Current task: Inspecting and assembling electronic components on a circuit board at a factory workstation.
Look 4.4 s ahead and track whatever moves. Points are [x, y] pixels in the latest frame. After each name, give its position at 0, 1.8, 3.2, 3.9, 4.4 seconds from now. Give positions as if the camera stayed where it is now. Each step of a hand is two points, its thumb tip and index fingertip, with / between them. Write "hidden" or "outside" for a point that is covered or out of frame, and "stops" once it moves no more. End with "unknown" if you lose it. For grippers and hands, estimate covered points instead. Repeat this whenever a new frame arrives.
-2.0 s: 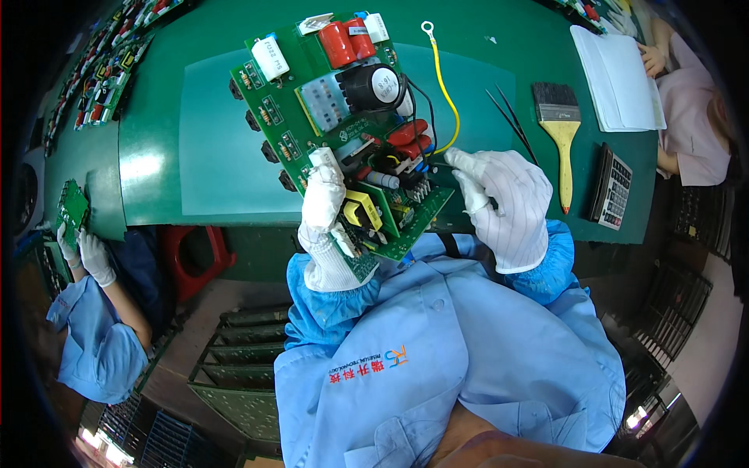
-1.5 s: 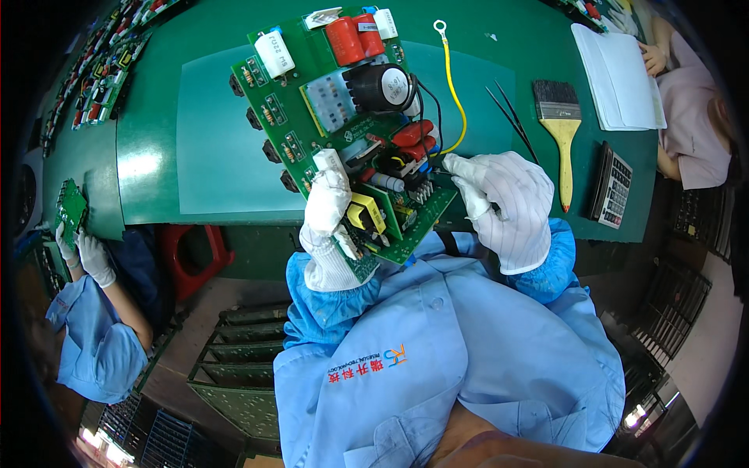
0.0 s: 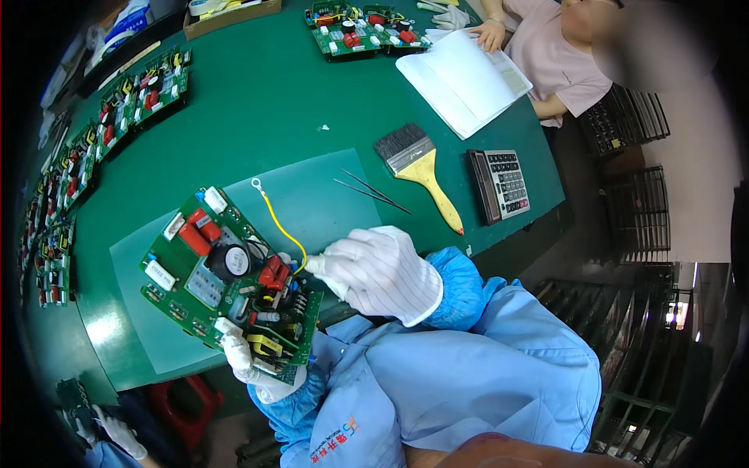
left hand: [222, 356]/[240, 297] [223, 362]/[217, 320] [221, 344]/[222, 306] [206, 337]/[209, 296] [200, 313]/[213, 278]
right hand: [327, 273]/[321, 264] [320, 266]/[315, 262] [319, 258]/[320, 258] [306, 284]/[307, 264] [310, 269]/[314, 268]

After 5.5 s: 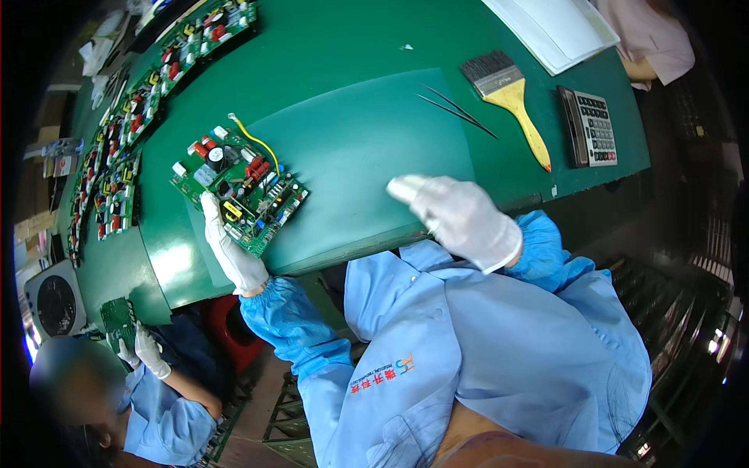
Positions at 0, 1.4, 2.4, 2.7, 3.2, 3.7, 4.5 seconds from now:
green circuit board with yellow wire: [238, 187] [210, 186] stops
wide paintbrush with yellow handle: [508, 98] [508, 98] [513, 97] [509, 61] [401, 9] [392, 8] [471, 72]
metal tweezers: [461, 113] [352, 170] [372, 183] [378, 186] stops
left hand: [206, 203]/[221, 184] [327, 203]/[290, 166] [364, 179]/[389, 149] [359, 170]/[380, 153] [360, 167]/[376, 145] [366, 169]/[380, 151] [363, 173]/[381, 154]
right hand: [429, 209]/[406, 192] [394, 164]/[390, 143] [536, 146]/[547, 117] [551, 75]/[556, 64] outside outside [485, 44]/[484, 48]

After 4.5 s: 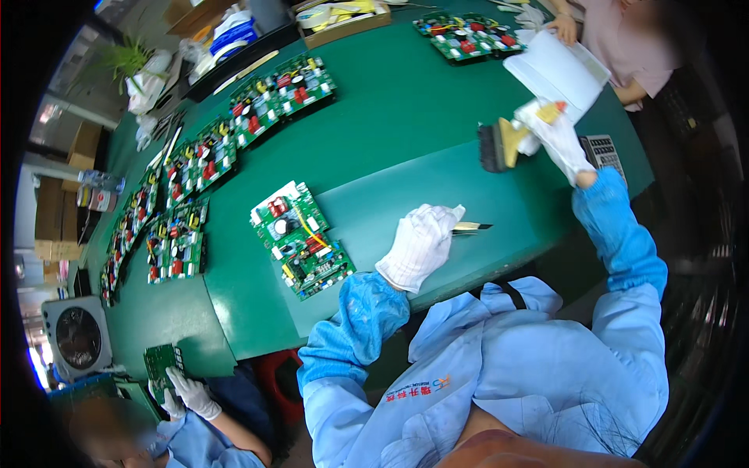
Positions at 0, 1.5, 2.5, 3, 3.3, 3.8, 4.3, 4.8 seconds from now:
wide paintbrush with yellow handle: [515, 137] [596, 194] [566, 251] [465, 112] [330, 123] [356, 36] [427, 53] [448, 76]
small flat wooden brush: [468, 226] [454, 229] [451, 226] [443, 215] [447, 219] [453, 222] [446, 222] [444, 222]
left hand: [444, 227]/[459, 211] [436, 228]/[455, 213] [438, 224]/[450, 200] [424, 219]/[431, 192] [434, 219]/[435, 193] [438, 220]/[438, 193] [432, 217]/[432, 193] [435, 215]/[433, 191]
right hand: [526, 115]/[523, 117] [591, 176]/[599, 190] [569, 262]/[570, 265] [464, 111]/[464, 109] [327, 124]/[331, 124] [356, 19]/[356, 26] [428, 22]/[435, 34] [456, 67]/[462, 68]

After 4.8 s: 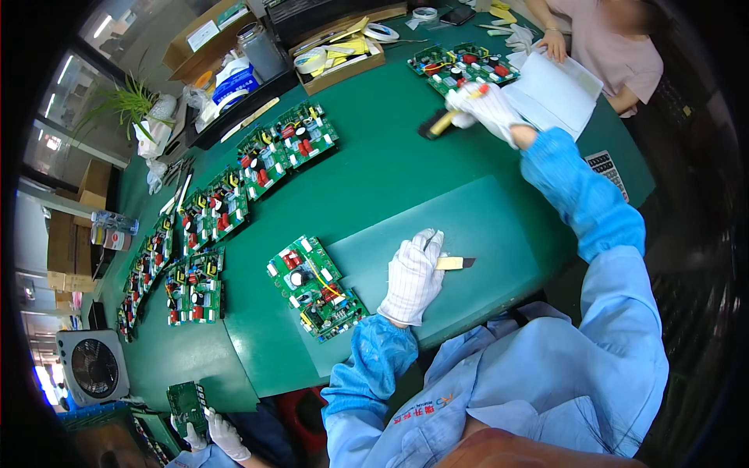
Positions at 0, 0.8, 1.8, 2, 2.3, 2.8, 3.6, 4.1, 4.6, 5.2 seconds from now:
wide paintbrush with yellow handle: [448, 117] [549, 187] [619, 277] [584, 219] [532, 185] [597, 243] [540, 180] [544, 186] stops
small flat wooden brush: [452, 263] [448, 261] [438, 261] [439, 260] [436, 261] [437, 261] [484, 254] hidden hidden hidden
left hand: [443, 257]/[440, 234] [436, 260]/[442, 234] [428, 257]/[436, 234] [431, 257]/[437, 234] [429, 258]/[437, 235] [433, 253]/[438, 235] [462, 247]/[482, 213] [467, 229]/[478, 215] [483, 235]/[479, 215] [472, 237]/[475, 239]
right hand: [455, 107]/[461, 107] [560, 172]/[563, 182] [620, 259]/[625, 264] [604, 216]/[600, 215] [547, 183]/[551, 191] [602, 238]/[609, 242] [563, 212]/[541, 194] [509, 238]/[470, 228] [489, 235]/[465, 237] [469, 260]/[451, 250]

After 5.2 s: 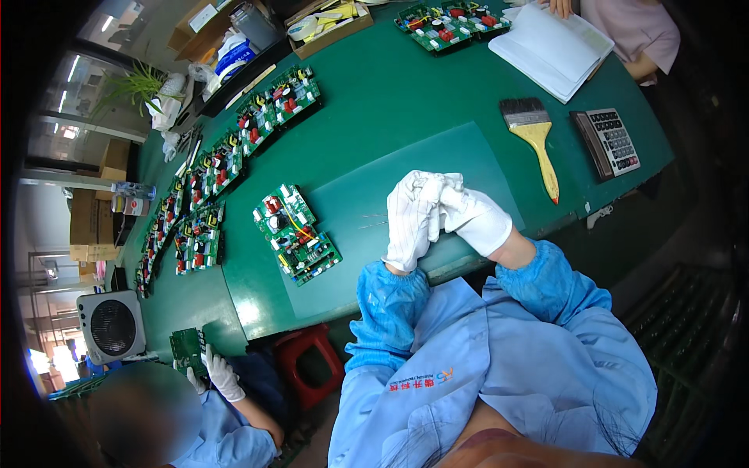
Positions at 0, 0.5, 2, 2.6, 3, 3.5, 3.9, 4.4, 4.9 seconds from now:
white work glove: [470, 215] [387, 180] [398, 177] [399, 177] [385, 179] [387, 181] [387, 179] [399, 174] [400, 170]
left hand: [436, 180]/[445, 184] [327, 158]/[336, 153] [333, 166]/[348, 158] [335, 169]/[346, 158] [339, 177]/[336, 160] [328, 175]/[337, 160] [346, 171]/[344, 164] [336, 162]/[360, 159] [334, 158]/[353, 156]
right hand: [440, 206]/[424, 196] [490, 268]/[469, 235] [535, 335]/[562, 326] [584, 230]/[579, 272] [632, 230]/[630, 259] [647, 254]/[641, 274] [636, 258]/[629, 280] [609, 217]/[622, 253] [637, 250]/[638, 271]

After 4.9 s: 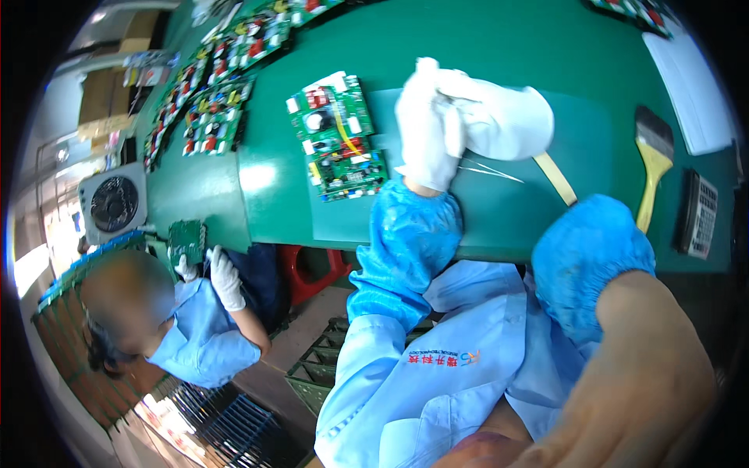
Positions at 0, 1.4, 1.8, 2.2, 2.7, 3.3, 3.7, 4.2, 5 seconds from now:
white work glove: [503, 118] [489, 123] [491, 121] [495, 121] [507, 116] [505, 114] [501, 117] [482, 114] [483, 113]
left hand: [417, 65]/[445, 72] [419, 72]/[446, 80] [414, 75]/[437, 81] [423, 77]/[442, 75] [434, 66]/[454, 71] [438, 64]/[453, 72] [432, 71]/[445, 69] [408, 70]/[422, 74] [415, 71]/[427, 72]
right hand: [673, 417]/[660, 438] outside unknown

